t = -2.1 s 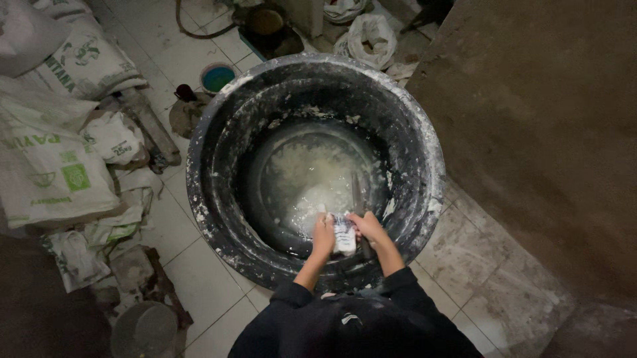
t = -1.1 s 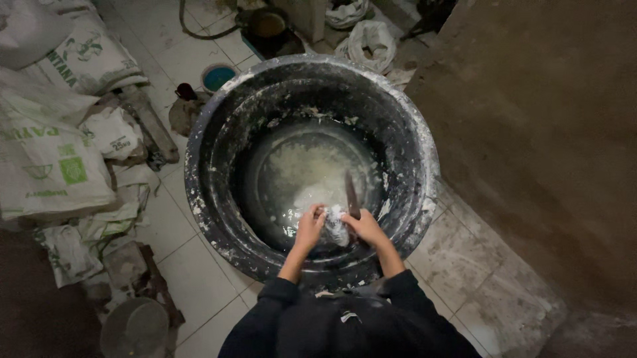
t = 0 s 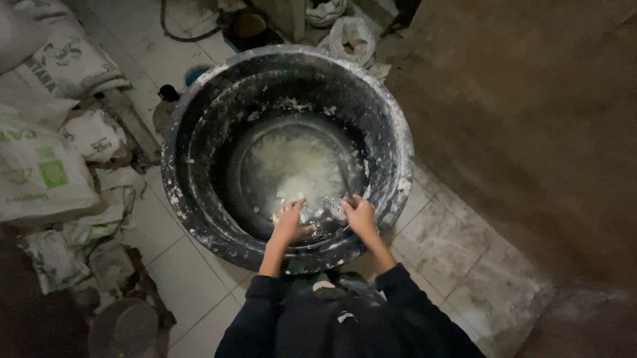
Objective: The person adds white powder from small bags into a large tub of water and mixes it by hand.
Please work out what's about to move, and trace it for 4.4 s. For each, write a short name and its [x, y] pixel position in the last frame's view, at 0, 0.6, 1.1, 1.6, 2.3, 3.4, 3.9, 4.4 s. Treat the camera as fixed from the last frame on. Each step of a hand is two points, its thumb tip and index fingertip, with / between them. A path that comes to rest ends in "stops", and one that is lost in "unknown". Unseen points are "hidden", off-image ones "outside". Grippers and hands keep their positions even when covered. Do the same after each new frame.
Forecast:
small clear plastic packet: [320, 212] [372, 276] outside outside outside stops
knife: [347, 189] [410, 275] outside outside outside hidden hidden hidden
left hand: [312, 232]/[303, 200] [371, 285]/[378, 269] [398, 325]/[397, 316] outside/[442, 354] outside outside outside outside
right hand: [342, 205]/[345, 204] [390, 287]/[394, 283] outside outside outside outside outside outside

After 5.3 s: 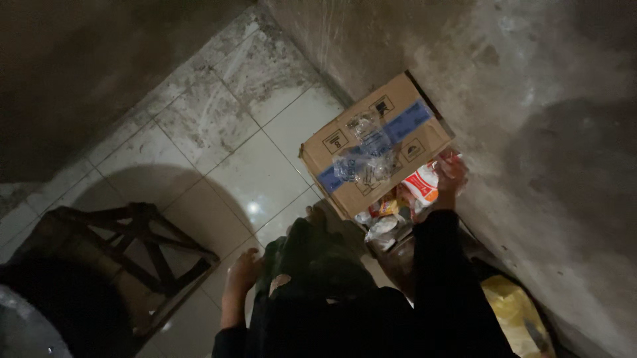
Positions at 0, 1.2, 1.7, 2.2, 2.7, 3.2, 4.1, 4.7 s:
red and white powder bag: [428, 180] [428, 212] [196, 282] outside outside outside outside outside
left hand: [265, 257]/[255, 251] [327, 282]/[317, 232] outside/[137, 357] outside outside outside outside outside
right hand: [428, 145]/[441, 135] [422, 263]/[425, 248] outside outside outside outside outside outside

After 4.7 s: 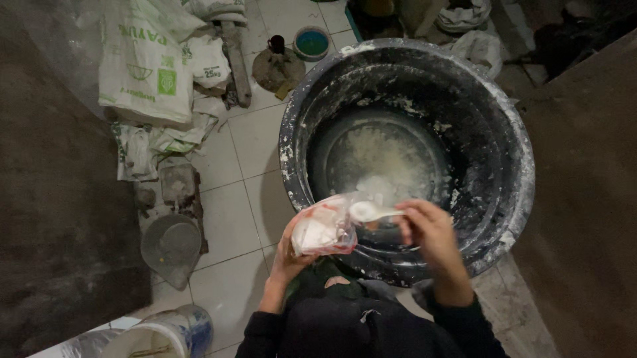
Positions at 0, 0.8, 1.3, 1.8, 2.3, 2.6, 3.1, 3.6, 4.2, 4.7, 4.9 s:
white spoon: [374, 212] hidden hidden hidden hidden hidden [388, 202] [343, 221] hidden hidden hidden
right hand: [409, 208]/[398, 204] [351, 217]/[343, 209] [360, 224]/[360, 207] [341, 240]/[345, 217] [337, 238]/[332, 233] [334, 238]/[326, 233] [408, 205]/[400, 195] [362, 228]/[357, 216] [350, 235]/[348, 226] [334, 236]/[338, 239] [333, 239]/[337, 243]

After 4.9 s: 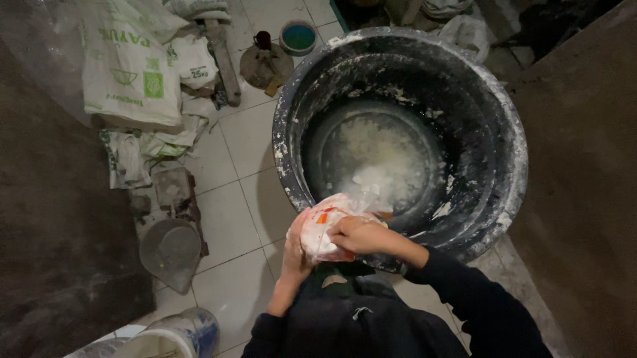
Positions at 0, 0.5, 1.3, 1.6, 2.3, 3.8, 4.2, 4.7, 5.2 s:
white spoon: hidden [334, 230] [413, 172] [430, 177] hidden [417, 176] [385, 223] hidden hidden
left hand: [322, 240]/[303, 214] [330, 245]/[302, 214] [327, 246]/[298, 215] [328, 251]/[302, 218] [319, 246]/[303, 220] [323, 252]/[303, 217] [329, 252]/[306, 219] [325, 249]/[305, 218] [327, 247]/[306, 217]
right hand: [331, 240]/[336, 243] [342, 233]/[343, 233] [435, 176]/[432, 175] [445, 190]/[441, 186] [320, 264]/[336, 239] [436, 182]/[423, 178] [407, 233]/[411, 237] [355, 239]/[351, 222] [329, 241]/[335, 242]

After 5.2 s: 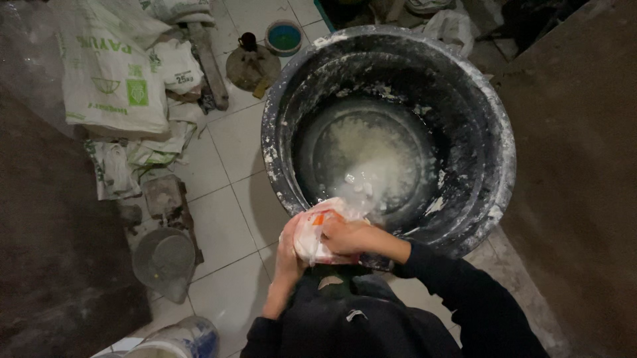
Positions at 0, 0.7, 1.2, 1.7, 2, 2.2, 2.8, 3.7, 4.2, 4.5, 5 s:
white spoon: hidden [345, 226] [437, 156] [347, 218] hidden hidden hidden [439, 161] hidden hidden hidden
right hand: [320, 237]/[326, 238] [354, 228]/[348, 227] [447, 168]/[449, 164] [366, 223]/[364, 215] [341, 237]/[338, 231] [327, 250]/[334, 241] [318, 242]/[321, 242] [454, 168]/[453, 155] [336, 234]/[337, 217] [323, 222]/[324, 220] [314, 251]/[328, 229]

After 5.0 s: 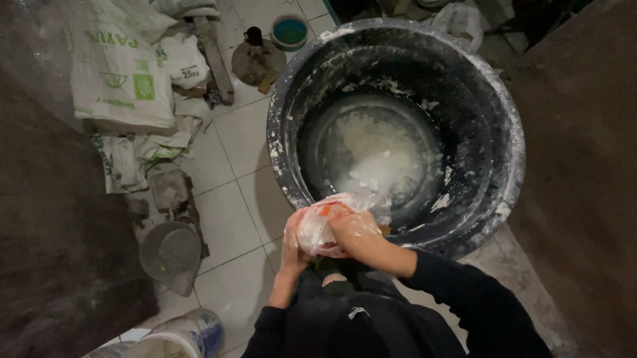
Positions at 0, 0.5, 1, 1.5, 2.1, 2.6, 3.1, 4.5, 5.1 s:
right hand: [321, 247]/[335, 225] [338, 217]/[340, 212] [333, 243]/[339, 229] [335, 230]/[335, 215] [340, 222]/[344, 207] [334, 222]/[340, 212] [330, 247]/[331, 228] [381, 188]/[379, 190] [395, 199]/[377, 193]

